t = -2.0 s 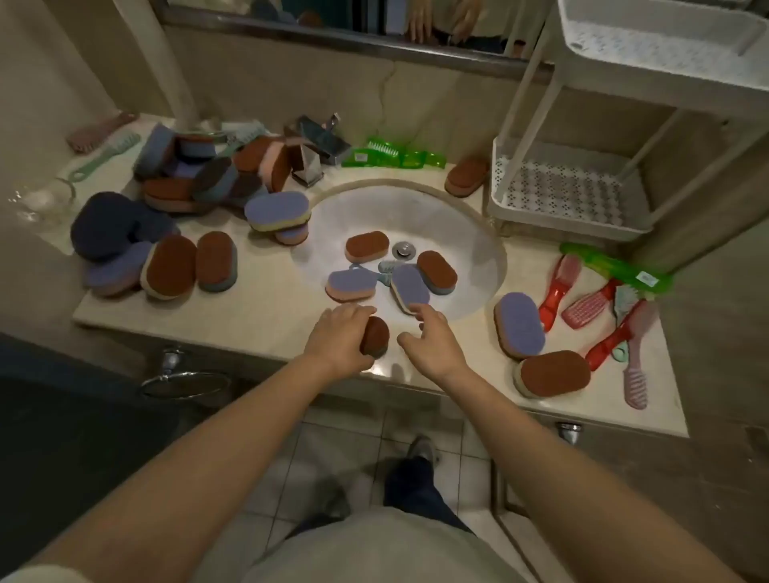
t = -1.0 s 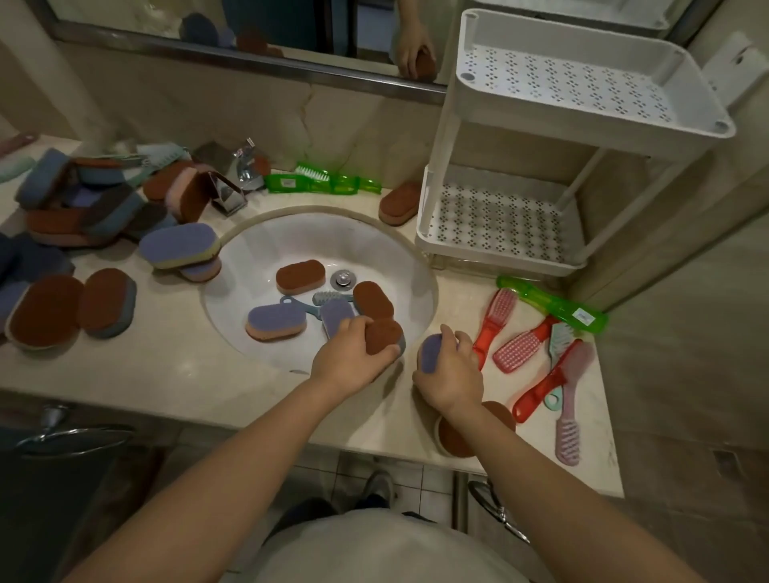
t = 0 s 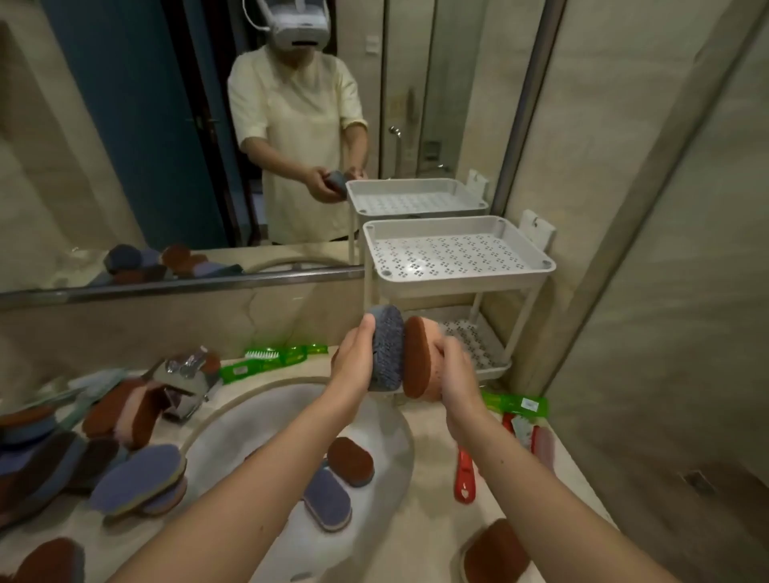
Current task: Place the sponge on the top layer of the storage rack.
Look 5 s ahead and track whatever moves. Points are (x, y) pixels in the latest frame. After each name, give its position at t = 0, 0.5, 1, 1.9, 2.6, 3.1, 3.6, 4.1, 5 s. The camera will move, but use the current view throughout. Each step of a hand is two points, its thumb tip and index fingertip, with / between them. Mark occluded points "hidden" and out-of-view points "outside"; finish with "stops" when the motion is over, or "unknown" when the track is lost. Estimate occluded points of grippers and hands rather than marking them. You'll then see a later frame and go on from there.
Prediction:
blue oval sponge with brown top: (384, 349) (386, 269) (418, 219) (409, 223) (411, 232) (406, 231) (399, 240) stops
pink oval sponge with brown top: (422, 357) (425, 284) (448, 234) (443, 235) (441, 235) (435, 234) stops
left hand: (367, 312)/(380, 324) (372, 231)/(394, 245) (412, 202)/(419, 210) (424, 225)/(401, 225) (416, 247)/(420, 221) (412, 247)/(404, 223) (408, 229)/(413, 208) (431, 335)/(439, 301) (486, 541)/(482, 513)
right hand: (438, 341)/(420, 346) (433, 256)/(419, 266) (449, 217)/(449, 217) (451, 222)/(458, 221) (434, 238)/(441, 224) (427, 246)/(435, 220) (450, 220)/(451, 205) (481, 326)/(485, 300) (510, 541)/(539, 522)

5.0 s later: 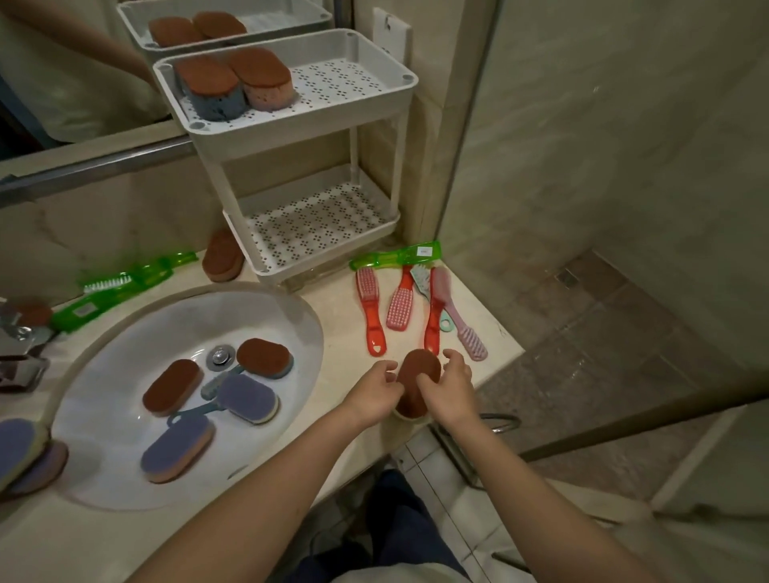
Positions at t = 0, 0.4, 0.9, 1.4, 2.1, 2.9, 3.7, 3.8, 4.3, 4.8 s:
yellow oval sponge with brown top: (416, 382) (397, 389) (275, 395) (178, 424) (194, 418) (170, 396) (169, 264) (171, 225) (258, 45) outside
yellow oval sponge with brown top: (248, 398) (248, 398) (248, 398) (248, 398) (244, 396) (217, 374) (234, 244) (235, 208) (317, 45) (351, 1)
left hand: (400, 383)/(395, 362) (389, 365)/(392, 386) (269, 368)/(284, 381) (163, 412)/(179, 421) (172, 417)/(186, 426) (152, 390)/(171, 396) (151, 240)/(150, 239) (156, 207)/(149, 205) (270, 46)/(228, 15) (355, 48)/outside
right hand: (420, 374)/(443, 350) (400, 370)/(411, 364) (295, 363)/(296, 362) (231, 388)/(241, 375) (245, 402)/(259, 387) (195, 376)/(224, 373) (237, 228)/(226, 252) (241, 195)/(232, 220) (316, 32)/(296, 50) outside/(342, 8)

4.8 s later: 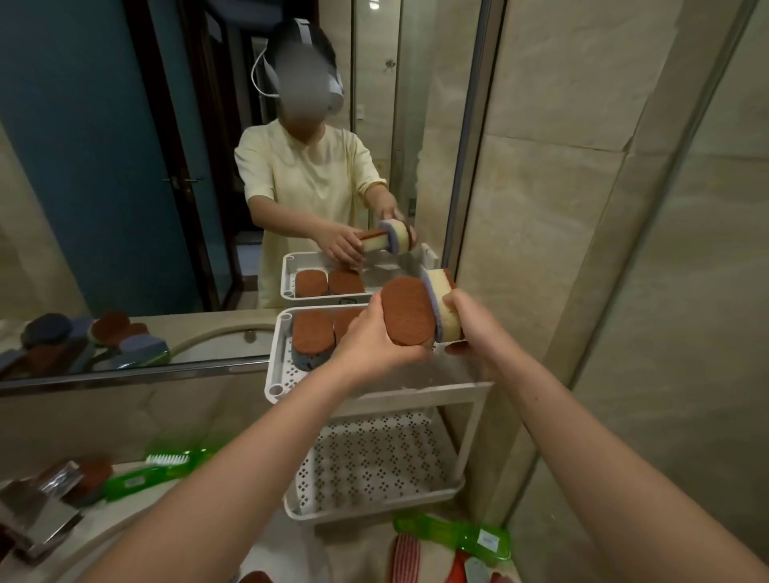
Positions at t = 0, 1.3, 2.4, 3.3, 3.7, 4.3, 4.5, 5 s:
yellow oval sponge with brown top: (407, 313) (387, 323) (398, 324) stops
yellow oval sponge with brown top: (441, 305) (426, 320) (438, 325) stops
blue oval sponge with brown top: (256, 577) (256, 577) (256, 577) outside outside outside outside outside
left hand: (433, 346)/(396, 285) (411, 351)/(393, 306) (325, 357)/(338, 336) outside outside outside outside outside
right hand: (444, 297)/(433, 306) (425, 333)/(428, 317) (367, 352)/(351, 348) outside outside outside/(266, 565) outside/(251, 573) outside/(247, 580)

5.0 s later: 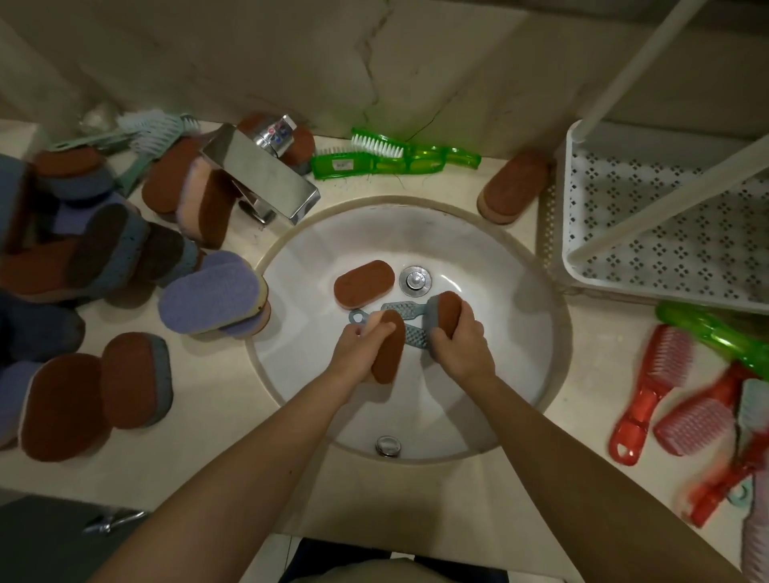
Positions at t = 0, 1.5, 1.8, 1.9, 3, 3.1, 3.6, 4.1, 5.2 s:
pink oval sponge with brown top: (387, 346) (702, 299) outside outside outside outside outside outside outside
blue oval sponge with brown top: (442, 316) outside outside hidden outside outside outside outside outside
left hand: (393, 321)/(377, 332) outside unknown
right hand: (433, 325)/(457, 300) outside unknown

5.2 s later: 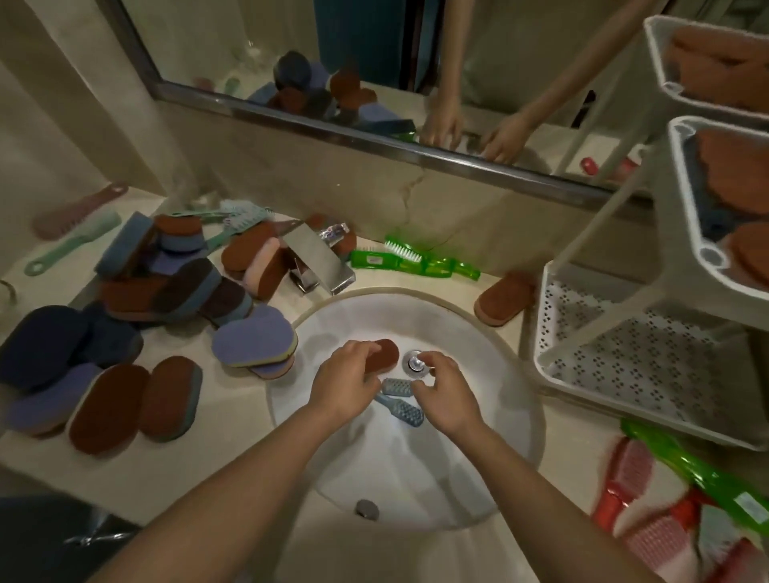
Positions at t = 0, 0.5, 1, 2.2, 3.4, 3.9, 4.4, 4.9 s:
pink oval sponge with brown top: (381, 356) (379, 351) (385, 351) (418, 295) (577, 160) outside outside outside
pink oval sponge with brown top: (505, 298) (505, 298) (505, 298) (477, 299) (630, 173) outside outside outside
left hand: (372, 375)/(377, 344) (373, 364)/(376, 334) (390, 363)/(377, 336) (428, 303)/(413, 295) (602, 135)/(538, 135) outside outside outside/(745, 95)
right hand: (416, 379)/(416, 356) (397, 361)/(401, 349) (410, 354)/(408, 343) (459, 284)/(478, 296) (704, 141)/(695, 90) outside outside outside

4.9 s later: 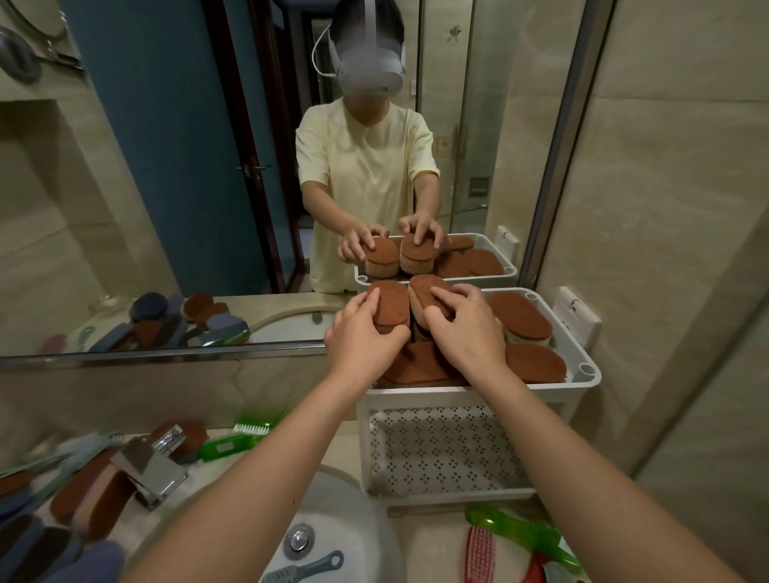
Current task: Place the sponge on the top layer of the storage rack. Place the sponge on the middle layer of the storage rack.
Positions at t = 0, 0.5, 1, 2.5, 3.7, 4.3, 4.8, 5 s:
blue oval sponge with brown top: hidden hidden hidden outside outside (194, 507) (267, 447) (338, 409)
yellow oval sponge with brown top: hidden hidden hidden outside (71, 530) (256, 460) (336, 404) (400, 373)
left hand: (402, 322)/(373, 282) (400, 322)/(373, 285) (404, 327)/(361, 288) outside (32, 566)/(2, 527) (202, 475)/(173, 438) (279, 415)/(227, 375) (359, 377)/(298, 360)
right hand: (433, 304)/(432, 286) (426, 309)/(432, 290) (430, 313)/(446, 284) outside/(40, 569) (39, 514)/(49, 525) (260, 449)/(244, 447) (341, 410)/(350, 356) (396, 385)/(420, 323)

